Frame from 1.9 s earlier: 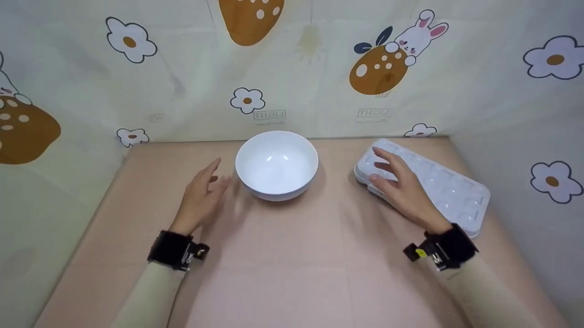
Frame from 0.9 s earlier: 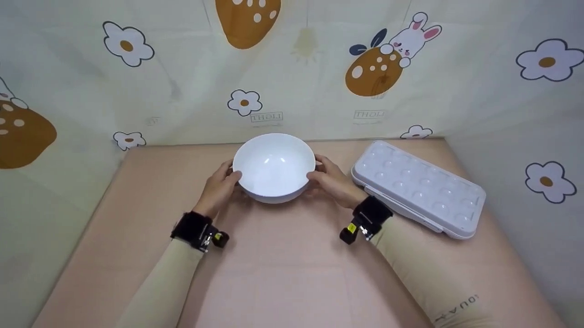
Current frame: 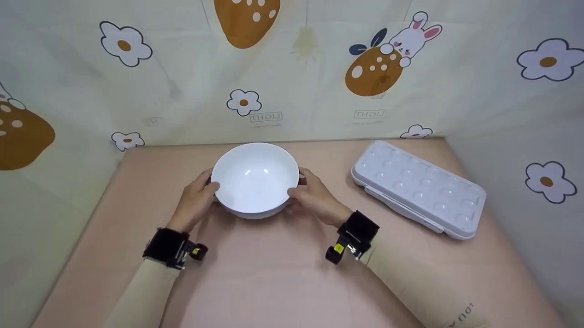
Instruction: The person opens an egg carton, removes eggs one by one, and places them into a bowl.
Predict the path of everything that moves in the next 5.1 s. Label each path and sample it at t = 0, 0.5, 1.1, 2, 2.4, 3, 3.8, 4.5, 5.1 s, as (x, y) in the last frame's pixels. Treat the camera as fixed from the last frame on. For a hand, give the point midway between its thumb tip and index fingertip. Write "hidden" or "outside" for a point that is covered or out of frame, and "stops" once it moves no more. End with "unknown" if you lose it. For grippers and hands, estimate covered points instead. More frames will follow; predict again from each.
white bowl: (255, 180) (245, 192) (236, 196) stops
white plastic egg carton: (419, 190) (419, 190) (419, 190) (419, 190) (419, 190) (419, 190) (418, 189) (417, 188) (406, 191)
left hand: (213, 177) (200, 187) (193, 189) (211, 168) (280, 161) (346, 179) (354, 173) (352, 175) (343, 181)
right hand: (287, 182) (278, 193) (269, 200) (315, 181) (389, 169) (478, 190) (477, 209) (474, 206) (463, 200)

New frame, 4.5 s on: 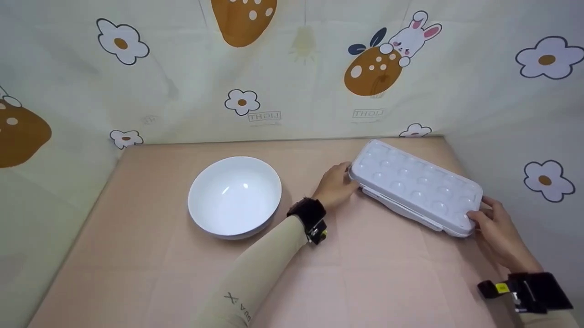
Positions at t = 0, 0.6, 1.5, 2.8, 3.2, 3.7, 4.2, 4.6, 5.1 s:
white plastic egg carton: (416, 188) (405, 191) (374, 194) (353, 184) stops
left hand: (352, 174) (342, 181) (316, 203) (305, 201) (329, 201) (333, 195) stops
right hand: (473, 205) (462, 199) (427, 186) (406, 174) (373, 192) (366, 202) (366, 197) stops

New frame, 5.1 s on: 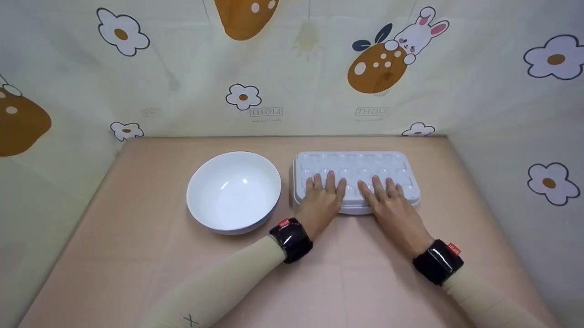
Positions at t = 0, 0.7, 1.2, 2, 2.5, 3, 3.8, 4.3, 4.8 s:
white plastic egg carton: (356, 182) (355, 184) (357, 181) (357, 179) (356, 170) (355, 165) (354, 159) stops
left hand: (335, 189) (333, 199) (324, 195) (307, 189) (305, 192) stops
right hand: (367, 195) (366, 198) (376, 193) (406, 154) (408, 129) (418, 118) (411, 111) (403, 123) (402, 130)

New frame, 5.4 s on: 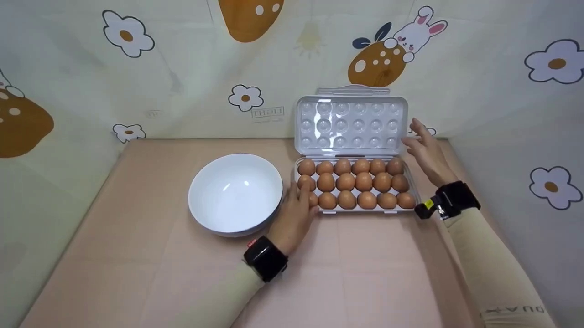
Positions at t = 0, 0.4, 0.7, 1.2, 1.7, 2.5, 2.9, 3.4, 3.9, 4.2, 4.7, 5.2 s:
brown egg: (312, 200) (312, 200) (312, 200) (312, 200) (312, 200) (308, 201) (311, 184) (313, 182) (308, 187) (301, 185) (261, 170) (235, 172)
left hand: (310, 195) (312, 195) (312, 186) (280, 180) (267, 183) (269, 184) (279, 178) (307, 184) (311, 188) (302, 186) (263, 174) (237, 176)
right hand: (406, 128) (396, 141) (377, 160) (334, 189) (308, 200) (302, 202) (311, 184) (315, 179) (310, 184) (313, 184) (325, 180) (330, 184)

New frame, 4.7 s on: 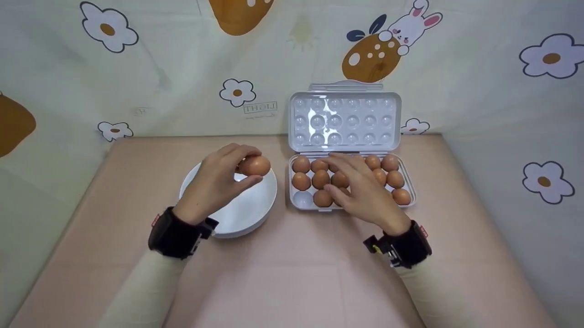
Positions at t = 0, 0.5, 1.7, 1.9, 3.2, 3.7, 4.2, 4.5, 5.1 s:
brown egg: (255, 166) (226, 169) (219, 194) (219, 195) (230, 203) stops
brown egg: (322, 198) (322, 198) (322, 198) (322, 198) (322, 198) (322, 198) (321, 198) (321, 197) (319, 180)
left hand: (257, 170) (230, 173) (217, 197) (217, 198) (291, 192) (302, 202) (305, 203) (304, 201) (304, 190)
right hand: (321, 176) (325, 179) (330, 181) (331, 181) (322, 191) (317, 199) (320, 203) (319, 202) (316, 179)

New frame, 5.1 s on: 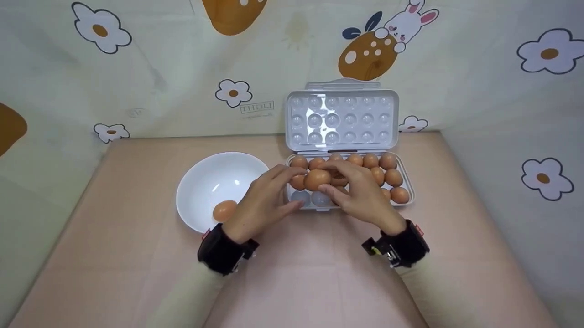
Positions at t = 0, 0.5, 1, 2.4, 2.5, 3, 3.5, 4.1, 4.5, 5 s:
brown egg: (317, 180) (311, 185) (307, 189) (239, 171) (234, 172) (219, 182) (217, 189) (215, 197) (215, 198) (215, 203)
left hand: (301, 190) (306, 189) (307, 191) (239, 176) (234, 177) (218, 186) (215, 191) (213, 200) (213, 199) (233, 186)
right hand: (313, 179) (309, 185) (307, 188) (326, 183) (328, 183) (327, 186) (327, 187) (328, 188) (328, 188) (331, 192)

